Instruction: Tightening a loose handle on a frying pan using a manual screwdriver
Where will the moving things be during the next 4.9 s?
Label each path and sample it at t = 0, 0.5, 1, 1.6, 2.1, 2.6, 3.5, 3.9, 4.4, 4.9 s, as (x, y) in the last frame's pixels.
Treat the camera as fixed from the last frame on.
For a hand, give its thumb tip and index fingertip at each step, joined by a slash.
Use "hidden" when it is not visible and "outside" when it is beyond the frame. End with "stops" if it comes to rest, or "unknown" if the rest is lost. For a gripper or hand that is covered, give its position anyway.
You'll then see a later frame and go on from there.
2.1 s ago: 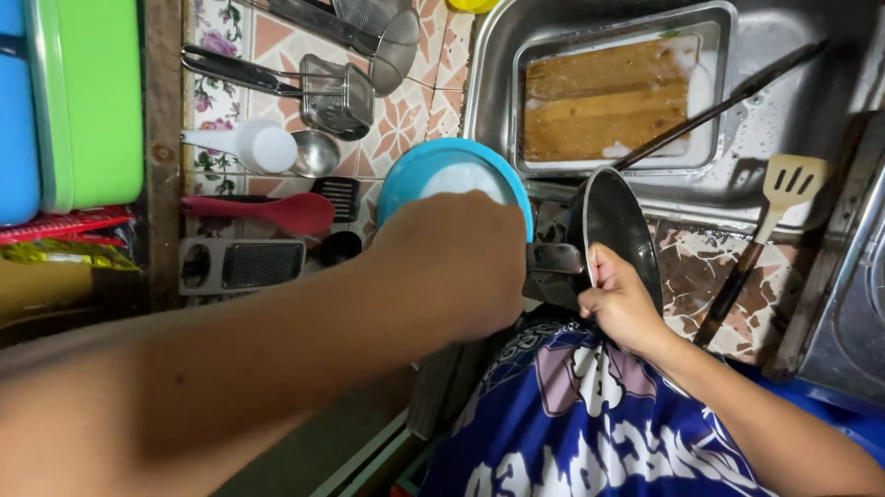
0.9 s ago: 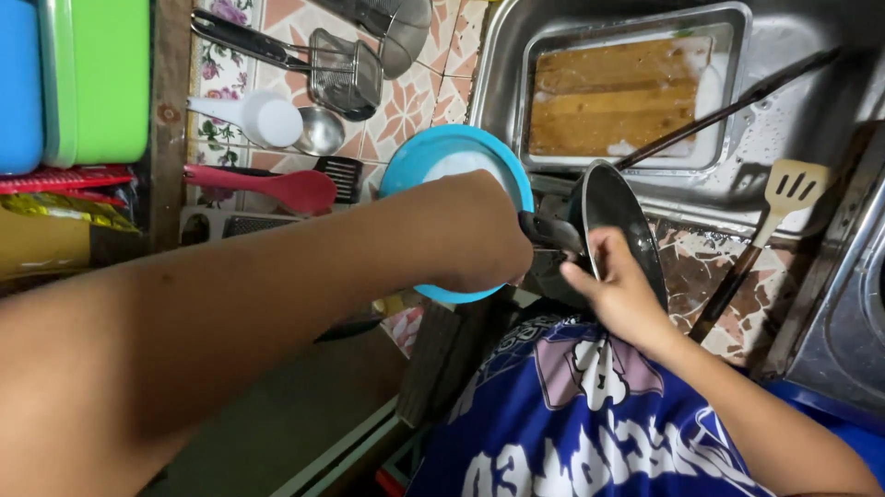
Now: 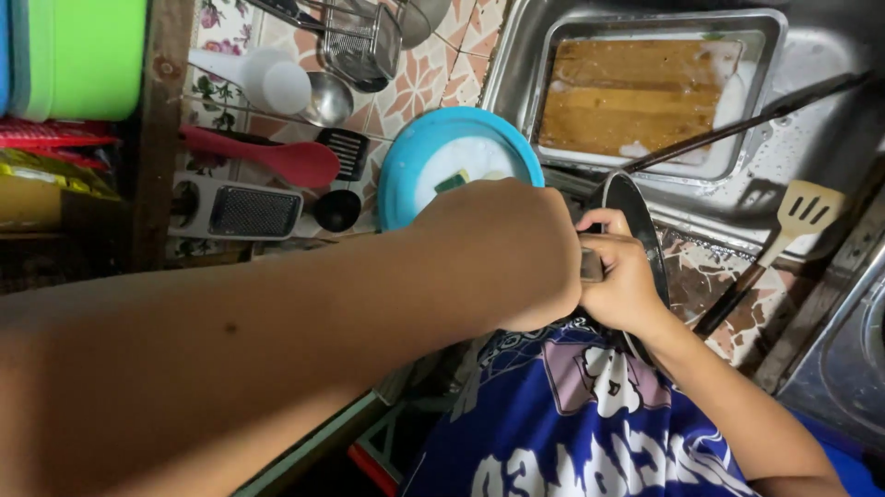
black frying pan: (633, 242) (627, 246) (628, 248) (634, 256) (684, 251) (690, 240) (641, 192) (645, 192) (646, 196) (666, 220)
yellow and black screwdriver: hidden hidden hidden (576, 247) (594, 263) (648, 291) (744, 320) (789, 321) (686, 314) (671, 372)
left hand: (519, 248)/(507, 279) (487, 289)/(496, 293) (475, 289)/(486, 303) (504, 274)/(496, 297) (536, 291)/(532, 285) (577, 303)/(577, 318) outside outside/(868, 360) (812, 346)/(818, 342) (766, 382)/(716, 362)
right hand: (553, 274)/(564, 266) (550, 276)/(567, 284) (545, 271)/(566, 280) (623, 289)/(612, 252) (718, 313)/(702, 270) (724, 310)/(704, 271) (652, 251)/(641, 242) (652, 258)/(651, 244) (635, 262)/(641, 267) (642, 284)/(648, 275)

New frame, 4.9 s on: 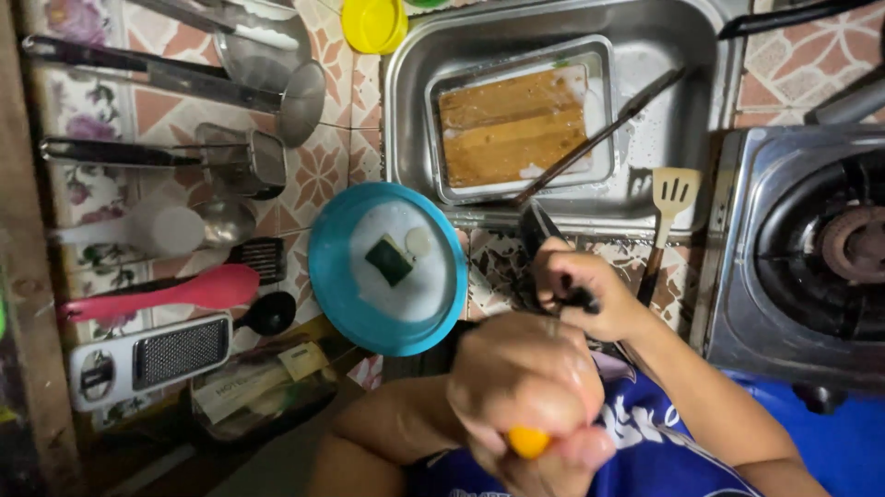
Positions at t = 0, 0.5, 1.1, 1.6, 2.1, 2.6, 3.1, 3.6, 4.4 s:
black frying pan: (548, 251) (554, 256) (559, 258) (571, 259) (575, 251) (571, 248) (565, 251) (566, 255) (570, 257)
yellow and black screwdriver: (528, 436) (518, 395) (505, 418) (505, 417) hidden hidden hidden (523, 388) hidden
left hand: (593, 426)/(564, 412) (540, 420)/(561, 380) (565, 437)/(561, 402) (564, 430)/(558, 395) (547, 370)/(548, 407) (550, 363)/(566, 409) (559, 386)/(569, 388) (568, 405)/(560, 406) (542, 411)/(536, 413)
right hand: (544, 315)/(551, 302) (554, 303)/(545, 308) (529, 329)/(544, 318) (525, 328)/(539, 325) (524, 307)/(552, 326) (523, 321)/(557, 327) (544, 325)/(552, 316) (532, 334)/(543, 309) (521, 324)/(538, 309)

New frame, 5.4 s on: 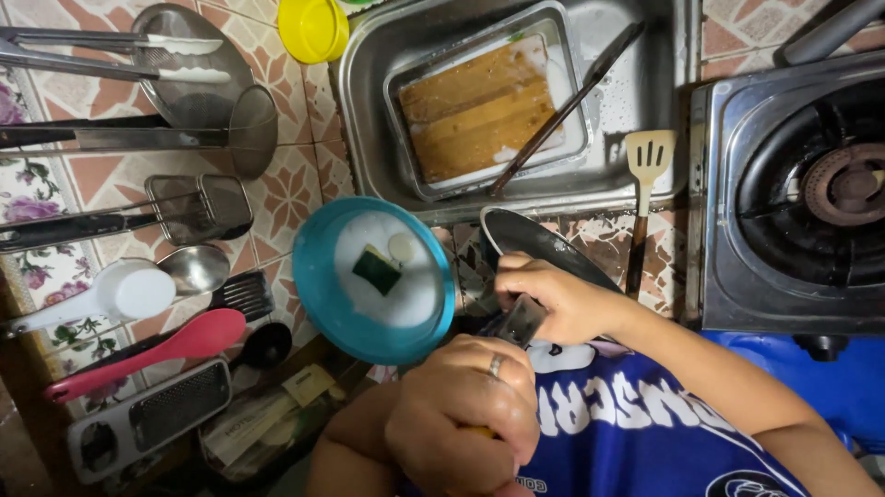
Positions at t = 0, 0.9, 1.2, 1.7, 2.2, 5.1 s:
black frying pan: (543, 254) (521, 275) (576, 284) (568, 263) (576, 358) hidden
yellow and black screwdriver: (481, 432) outside outside (517, 333) (464, 333) outside
left hand: (523, 496)/(493, 456) outside outside (531, 329)/(514, 297) (485, 329)/(499, 319) outside
right hand: (498, 317)/(514, 315) (515, 307)/(527, 300) (601, 272)/(599, 241) (681, 167)/(633, 177) (661, 247)/(644, 237) unknown

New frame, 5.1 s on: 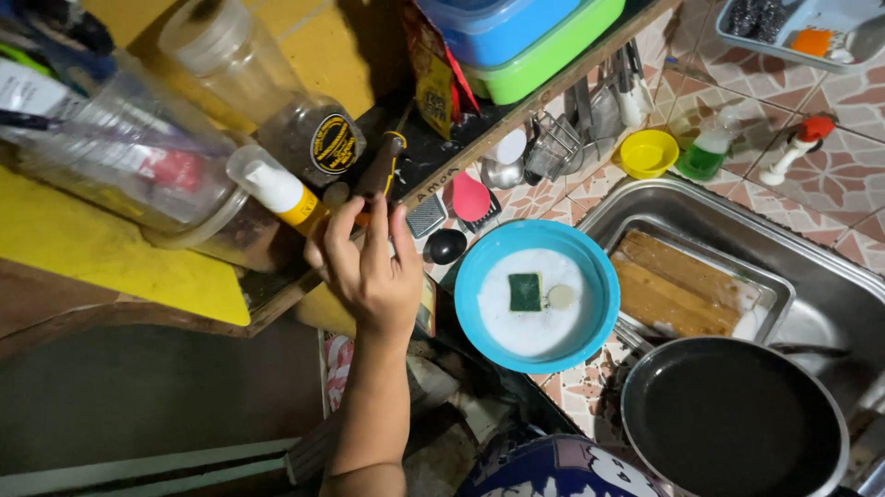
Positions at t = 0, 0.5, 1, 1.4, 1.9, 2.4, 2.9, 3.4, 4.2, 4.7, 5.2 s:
black frying pan: hidden (725, 412) (756, 415) (759, 350) (821, 297) (789, 272) (822, 278) (785, 242) (817, 278) (841, 254) outside
green and yellow sponge: (524, 291) (524, 291) (521, 290) (633, 274) (747, 368) (826, 320) (738, 318) (855, 299) (855, 285) (704, 305) (766, 334)
left hand: (401, 206)/(383, 199) (536, 288)/(530, 277) (537, 294)/(523, 283) (638, 291)/(624, 277) (733, 369)/(752, 371) (822, 330)/(829, 314) (731, 327)/(737, 313) (847, 319)/(859, 307) (873, 286)/(856, 303) (712, 283)/(714, 283) (793, 300)/(790, 314)

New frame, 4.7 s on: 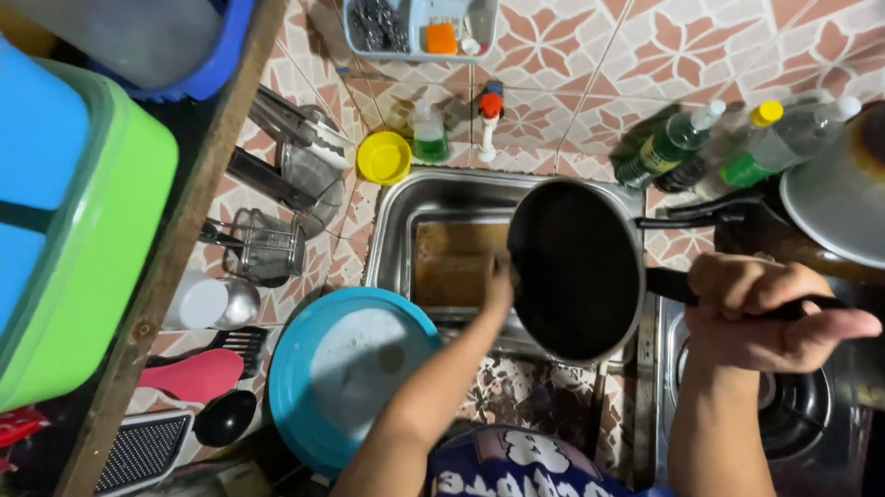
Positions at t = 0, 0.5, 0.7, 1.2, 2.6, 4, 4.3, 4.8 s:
black frying pan: (574, 271) (589, 205) (575, 223) (545, 269) (587, 354) (538, 326) (667, 330) (712, 345)
green and yellow sponge: (509, 273) (560, 283) (535, 297) (508, 271) (376, 371) hidden hidden (633, 387)
cream slotted spatula: (599, 393) (599, 393) (599, 393) (599, 393) (599, 393) (755, 422) (757, 415) (736, 366)
left hand: (504, 252)/(505, 246) (561, 246)/(565, 253) (536, 271)/(531, 269) (537, 286)/(513, 246) (363, 353)/(361, 339) (494, 373)/(476, 339) (597, 366)/(592, 333) (661, 365)/(641, 331)
right hand: (868, 324)/(756, 309) (671, 333)/(621, 322) (569, 357)/(599, 309) (576, 286)/(588, 300) (618, 413)/(647, 419) (724, 478)/(747, 458) (741, 470)/(758, 446) (728, 428)/(747, 400)

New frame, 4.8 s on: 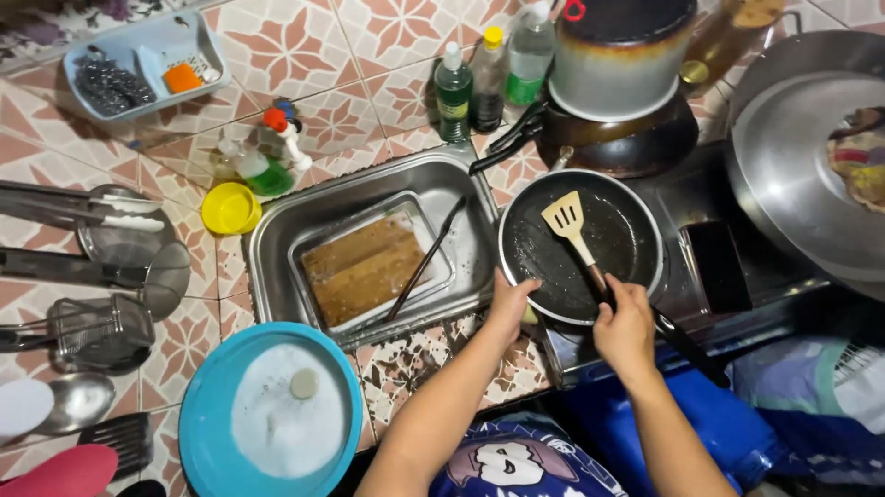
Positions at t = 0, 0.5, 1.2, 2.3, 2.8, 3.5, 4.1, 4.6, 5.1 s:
green and yellow sponge: (527, 312) (410, 360) (288, 416) (281, 394) (299, 418) (296, 419) (276, 401) (305, 316) (414, 231)
long black spatula: (427, 257) (427, 257) (422, 252) (588, 273) (561, 258) stops
wooden cutting board: (365, 268) (365, 268) (365, 268) (365, 268) (365, 268) (381, 274) (372, 269) (368, 275) (390, 258)
left hand: (538, 282)/(515, 262) (409, 342)/(396, 325) (321, 416)/(294, 399) (289, 390)/(276, 385) (319, 428)/(290, 405) (320, 425)/(284, 413) (292, 395)/(262, 390) (315, 327)/(297, 317) (423, 238)/(415, 229)
right hand: (604, 307)/(607, 277) (485, 295)/(487, 284) (407, 261)/(421, 276) (609, 335)/(621, 312) (589, 297)/(609, 280) (424, 279)/(439, 274) (392, 261)/(423, 261) (389, 284)/(397, 269) (426, 295)/(428, 250)

